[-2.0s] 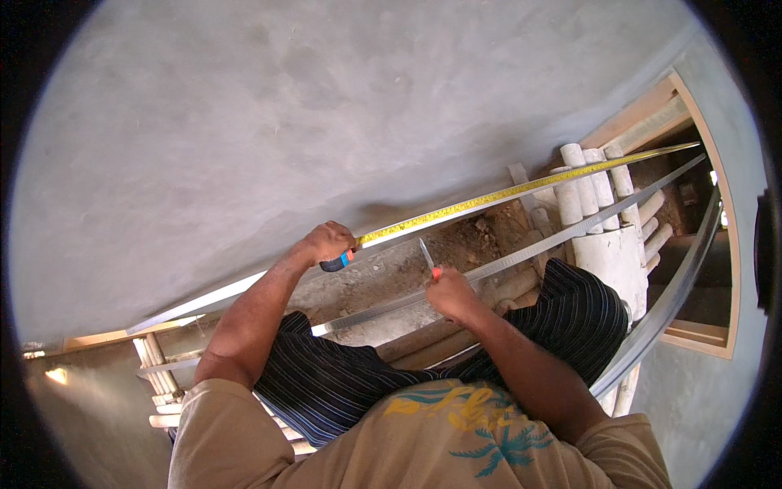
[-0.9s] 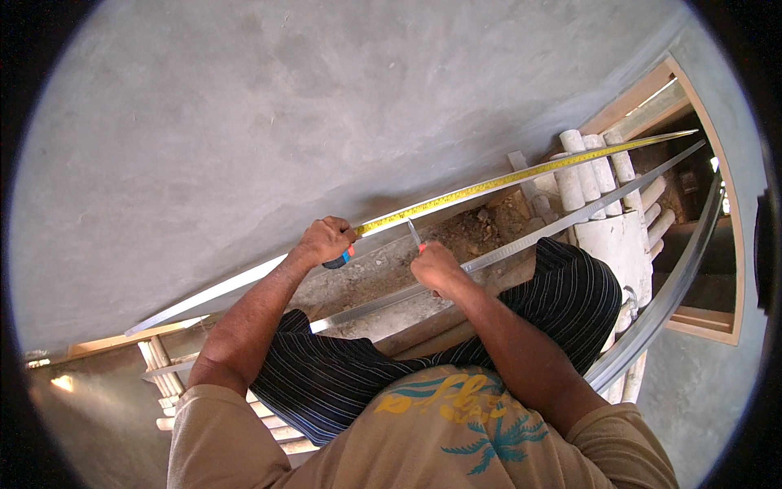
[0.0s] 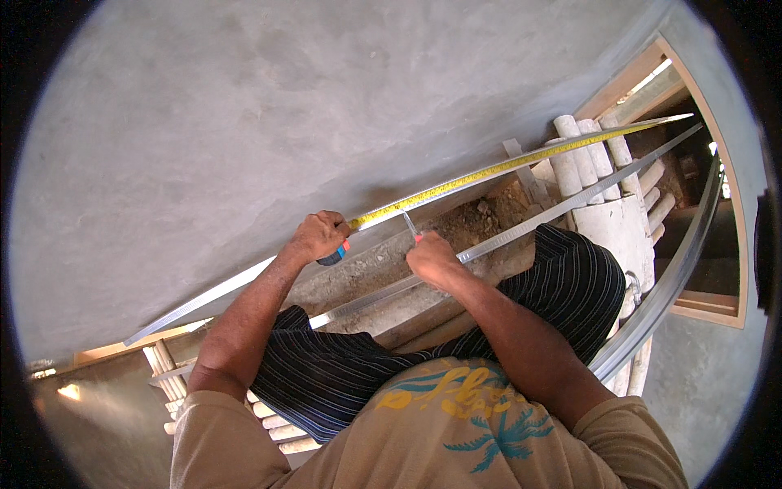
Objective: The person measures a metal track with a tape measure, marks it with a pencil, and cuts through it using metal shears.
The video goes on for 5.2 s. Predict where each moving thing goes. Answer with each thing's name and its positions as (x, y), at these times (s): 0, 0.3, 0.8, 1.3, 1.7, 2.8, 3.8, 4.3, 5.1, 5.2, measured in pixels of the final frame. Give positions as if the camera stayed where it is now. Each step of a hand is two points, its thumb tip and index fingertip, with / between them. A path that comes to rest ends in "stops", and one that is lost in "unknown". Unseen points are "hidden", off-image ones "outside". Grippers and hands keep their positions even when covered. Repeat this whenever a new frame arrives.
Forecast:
black and blue tape measure: (332, 254) (331, 253) (327, 253) (340, 244) (351, 245) (433, 239) (495, 251) (486, 259) stops
long silver metal track: (396, 215) (397, 216) (396, 215) (402, 232) (399, 237) (378, 266) (492, 202) (473, 212) (464, 215) (463, 215)
red-handled metal shears: (415, 233) (417, 234) (409, 234) (414, 256) (409, 259) hidden hidden hidden hidden hidden
left hand: (344, 230)/(341, 233) (347, 232)/(342, 238) (351, 230)/(348, 234) (364, 223)/(369, 226) (378, 226)/(381, 228) (463, 214)/(463, 223) (498, 234)/(503, 233) (486, 244)/(494, 244) (498, 239)/(491, 248) (498, 239)/(491, 247)
right hand: (413, 254)/(420, 251) (419, 254)/(422, 251) (411, 256)/(415, 248) (416, 272)/(418, 279) (411, 282)/(415, 283) (417, 296)/(421, 297) (410, 290)/(408, 285) (406, 292)/(405, 289) stops

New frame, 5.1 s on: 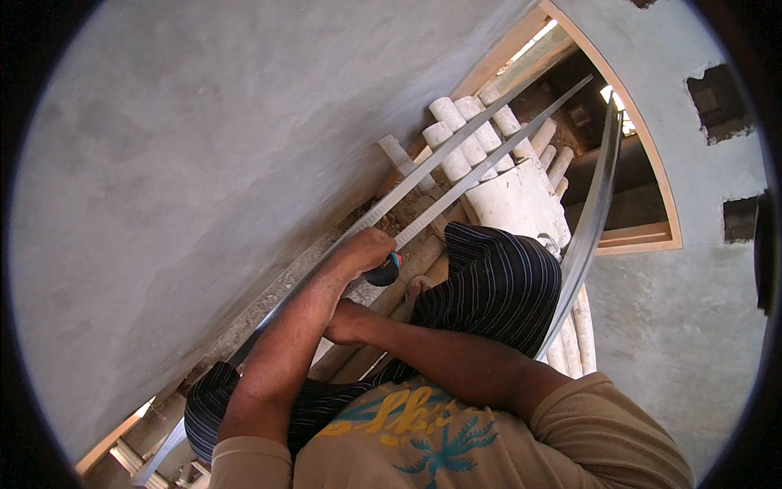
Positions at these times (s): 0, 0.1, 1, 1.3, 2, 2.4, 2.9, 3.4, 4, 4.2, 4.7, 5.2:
black and blue tape measure: (384, 270) (383, 270) (247, 293) (258, 307) (256, 303) (251, 299) (243, 294) (248, 301) (251, 303) (251, 303) (259, 305) (261, 303)
long silver metal track: (352, 230) (351, 230) (291, 268) (288, 257) (291, 256) (289, 255) (283, 248) (283, 256) (285, 258) (285, 257) (288, 253) (289, 244)
left hand: (392, 245)/(388, 256) (392, 246)/(388, 255) (259, 273)/(253, 263) (275, 289)/(260, 272) (273, 291)/(261, 278) (271, 287)/(264, 273) (262, 279)/(255, 270) (266, 285)/(258, 277) (271, 288)/(259, 282) (271, 288)/(258, 282) (272, 285)/(263, 277) (268, 279)/(268, 273)
right hand: (311, 324)/(306, 318) (314, 325)/(309, 319) (330, 316)/(333, 314) (320, 300)/(323, 298) (324, 302)/(327, 299) (324, 300)/(329, 292) (323, 300)/(330, 295) (323, 308)/(324, 301) (317, 304)/(318, 290) (318, 304)/(320, 295) (310, 299)/(318, 298) (312, 295)/(318, 304)

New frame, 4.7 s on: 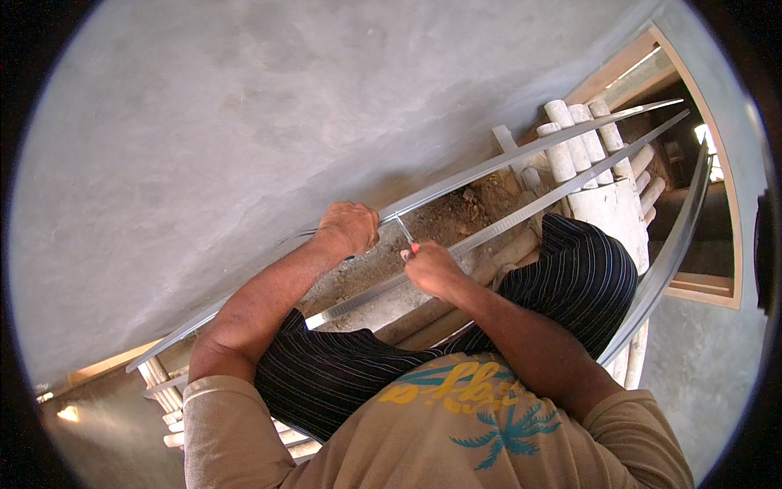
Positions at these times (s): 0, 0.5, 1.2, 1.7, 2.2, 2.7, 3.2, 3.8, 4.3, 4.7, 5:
black and blue tape measure: (349, 256) (352, 254) (356, 251) (348, 245) (353, 251) (360, 257) (538, 213) (606, 249) (615, 248) stops
long silver metal track: (395, 210) (399, 202) (399, 204) (402, 217) (426, 216) (425, 223) (401, 215) (393, 185) (390, 188) (391, 177) (395, 179)
red-handled metal shears: (409, 238) (416, 235) (418, 236) (432, 229) (405, 234) (407, 241) (578, 223) (625, 221) (640, 221) (417, 239) (416, 225)
left hand: (372, 237)/(364, 228) (370, 230)/(370, 225) (378, 230)/(369, 223) (377, 236)/(365, 242) (384, 238)/(382, 248) (385, 243)/(382, 250) (379, 229)/(372, 235) (377, 201)/(368, 192) (384, 203)/(365, 204) (379, 199)/(360, 195) (380, 198)/(360, 193)
right hand: (407, 259)/(413, 261) (411, 255)/(414, 266) (413, 253)/(421, 262) (410, 253)/(423, 245) (366, 246)/(374, 251) (368, 256)/(378, 261) (561, 236)/(554, 228) (609, 252)/(605, 255) (632, 213)/(630, 223) (413, 267)/(416, 251) (412, 250)/(413, 241)

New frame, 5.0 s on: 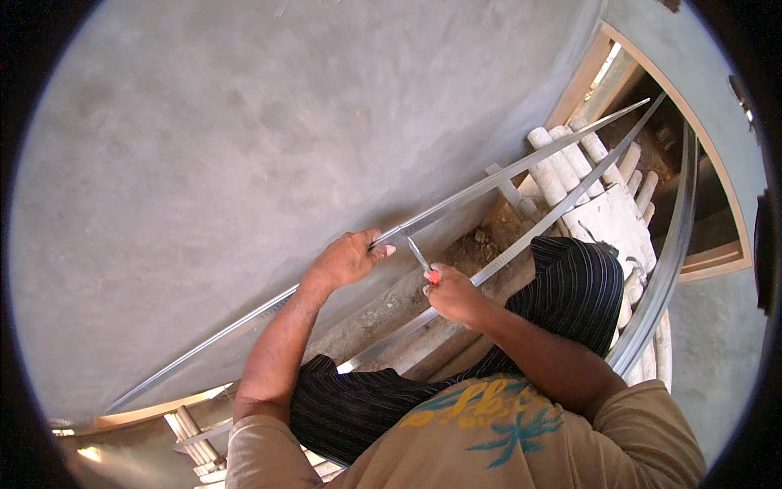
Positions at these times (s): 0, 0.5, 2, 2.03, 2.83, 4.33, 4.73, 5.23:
left hand: (393, 248)/(376, 246) (397, 249)/(378, 246) (396, 257)/(377, 254) (396, 256)/(377, 254) (393, 255)/(369, 255) (388, 251)/(368, 248) (386, 252)/(367, 248) (374, 249)/(373, 235)
right hand: (427, 290)/(427, 282) (421, 286)/(423, 278) (424, 301)/(428, 301) (423, 300)/(427, 299) (420, 285)/(429, 290) (416, 298)/(434, 295) (423, 298)/(436, 295) (428, 286)/(434, 288)

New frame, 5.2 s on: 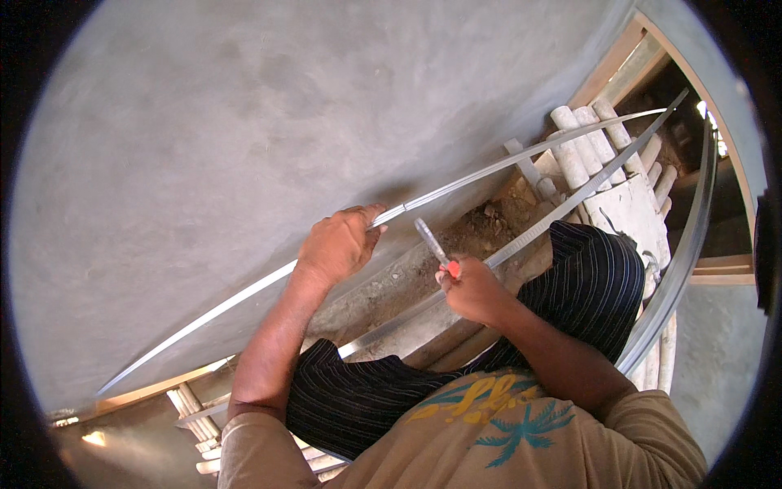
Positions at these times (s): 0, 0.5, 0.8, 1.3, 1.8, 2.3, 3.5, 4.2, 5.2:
long silver metal track: (403, 208) (407, 210) (408, 210) (413, 212) (412, 212) (418, 220) (417, 211) (420, 215) (422, 221)
left hand: (381, 228)/(380, 211) (386, 231)/(381, 218) (385, 232)/(387, 210) (390, 235)/(393, 211) (400, 224)/(379, 225) (409, 240)/(383, 228) (402, 237)/(389, 218) (402, 242)/(394, 216) (408, 246)/(399, 224)
right hand: (439, 269)/(445, 272) (433, 271)/(443, 268) (429, 266)/(441, 262) (426, 262)/(436, 266) (426, 264)/(433, 263) (452, 277)/(454, 263) (440, 268)/(445, 268) (438, 274)/(443, 272) (442, 268)/(449, 274)

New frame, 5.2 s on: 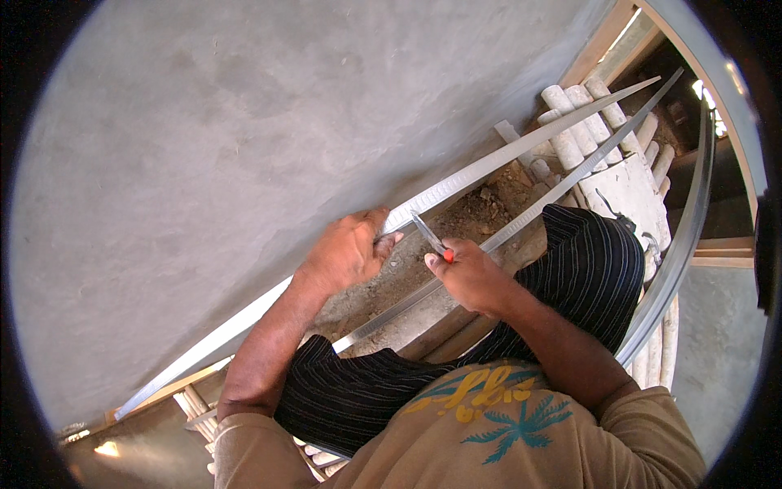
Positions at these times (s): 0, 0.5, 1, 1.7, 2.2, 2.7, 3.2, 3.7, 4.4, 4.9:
long silver metal track: (409, 210) (414, 214) (414, 216) (410, 225) (413, 220) (410, 212) (403, 204) (401, 203) (430, 199) (470, 214)
red-handled metal shears: (439, 246) (440, 245) (441, 242) (438, 259) (445, 263) (448, 267) (444, 273) (443, 275) (462, 242) (479, 235)
left hand: (395, 237)/(386, 215) (400, 240)/(388, 219) (401, 241)/(391, 223) (400, 246)/(391, 240) (404, 232)/(405, 235) (397, 223)/(403, 231) (391, 213)/(402, 226) (392, 214)/(402, 220) (408, 211)/(430, 212) (445, 234)/(457, 234)
right hand: (431, 258)/(439, 264) (431, 257)/(440, 270) (430, 255)/(443, 271) (440, 284)/(452, 271) (438, 282)/(445, 268) (441, 284)/(446, 264) (438, 294)/(445, 278) (440, 298)/(442, 276) (455, 267)/(465, 248) (469, 255)/(471, 231)

